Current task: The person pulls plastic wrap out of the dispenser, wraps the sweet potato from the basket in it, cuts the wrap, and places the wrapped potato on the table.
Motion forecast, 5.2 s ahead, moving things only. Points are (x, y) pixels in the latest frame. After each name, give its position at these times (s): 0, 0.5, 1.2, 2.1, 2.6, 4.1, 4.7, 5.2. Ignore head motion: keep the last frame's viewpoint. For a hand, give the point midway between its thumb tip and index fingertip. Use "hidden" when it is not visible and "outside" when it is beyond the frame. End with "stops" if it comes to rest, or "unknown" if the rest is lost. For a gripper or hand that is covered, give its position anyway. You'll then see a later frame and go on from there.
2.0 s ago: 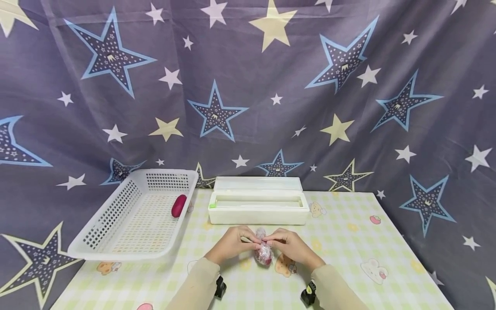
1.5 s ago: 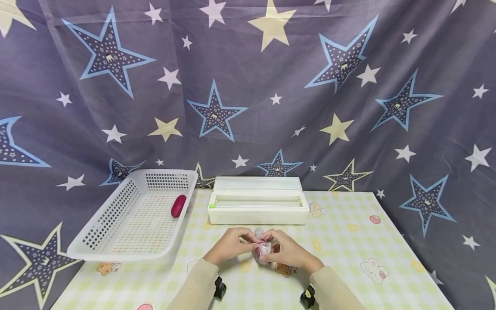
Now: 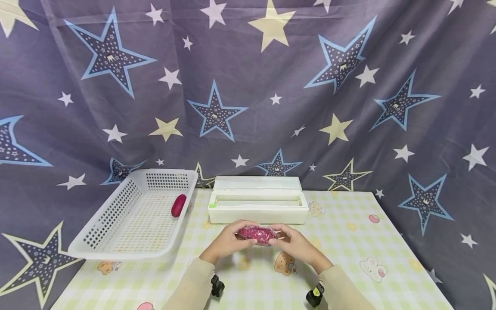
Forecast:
plastic-wrapped purple sweet potato: (257, 234) (268, 234) (294, 229) (317, 228) (327, 229) (323, 233) stops
left hand: (252, 233) (261, 228) (276, 228) (297, 228) (309, 232) (302, 228) (274, 214) (241, 200)
right hand: (262, 233) (266, 232) (294, 224) (324, 225) (334, 226) (339, 220) (327, 210) (308, 203)

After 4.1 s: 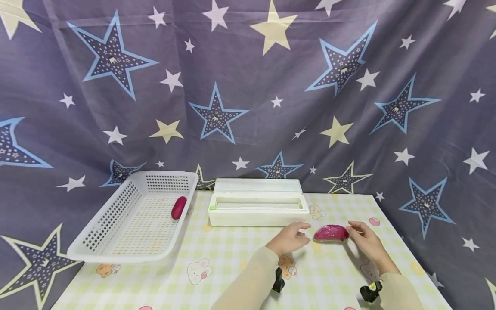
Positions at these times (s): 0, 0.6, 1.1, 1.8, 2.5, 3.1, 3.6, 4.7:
left hand: (303, 231) (275, 216) (242, 203) (224, 208) (220, 207) (220, 203) (220, 198) (218, 195)
right hand: (340, 223) (327, 212) (309, 205) (285, 200) (284, 205) (286, 203) (289, 199) (293, 199)

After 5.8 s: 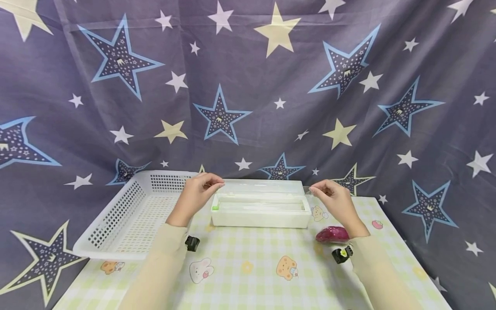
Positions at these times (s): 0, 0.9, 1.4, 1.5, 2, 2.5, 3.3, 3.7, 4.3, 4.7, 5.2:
clear plastic wrap sheet: (263, 195) (265, 187) (266, 183) (266, 183) (267, 180) (267, 183) (266, 190) (266, 194) (265, 204) (265, 215) (264, 226)
left hand: (218, 184) (214, 172) (212, 167) (212, 166) (211, 163) (207, 168) (209, 179) (209, 186) (212, 199) (211, 208) (212, 222)
right hand: (304, 189) (311, 175) (315, 169) (316, 169) (319, 164) (321, 170) (322, 182) (319, 190) (313, 202) (312, 210) (307, 222)

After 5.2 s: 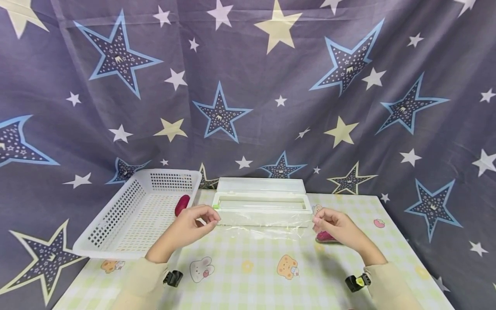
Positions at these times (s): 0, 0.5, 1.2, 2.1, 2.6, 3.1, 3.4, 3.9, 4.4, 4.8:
clear plastic wrap sheet: (264, 226) (264, 235) (263, 248) (262, 255) stops
left hand: (212, 222) (213, 239) (212, 265) (212, 278) (220, 269) (221, 262) (221, 261) (220, 244) (211, 222) (189, 197)
right hand: (308, 222) (304, 236) (303, 261) (300, 268) (295, 265) (294, 255) (294, 252) (295, 239) (292, 236) (290, 236)

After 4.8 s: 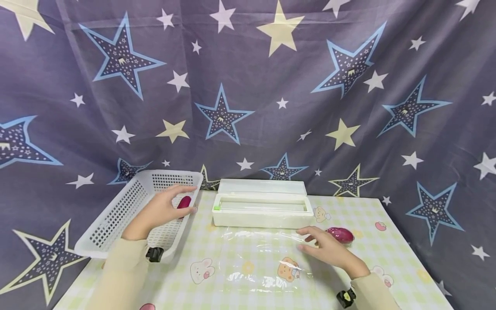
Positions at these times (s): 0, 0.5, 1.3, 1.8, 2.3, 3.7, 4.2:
left hand: (190, 198) (180, 187) (175, 191) (176, 197) (175, 203) stops
right hand: (291, 238) (287, 237) (279, 238) (267, 241) (263, 242) (248, 248) (253, 246)

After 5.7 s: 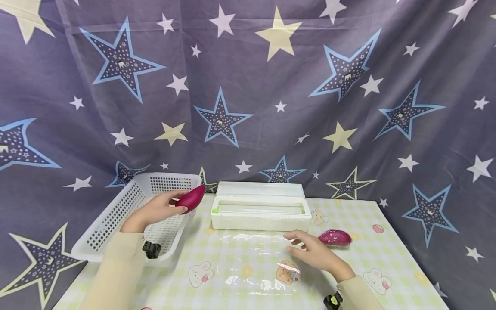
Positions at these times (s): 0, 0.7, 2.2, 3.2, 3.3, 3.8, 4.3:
bare purple sweet potato: (190, 200) (207, 209) (259, 248) (263, 261) (263, 264) (263, 275) (263, 274)
left hand: (183, 200) (199, 208) (249, 247) (248, 259) (248, 262) (247, 272) (247, 271)
right hand: (278, 241) (286, 241) (267, 242) (268, 262) (268, 266) (267, 273) (268, 272)

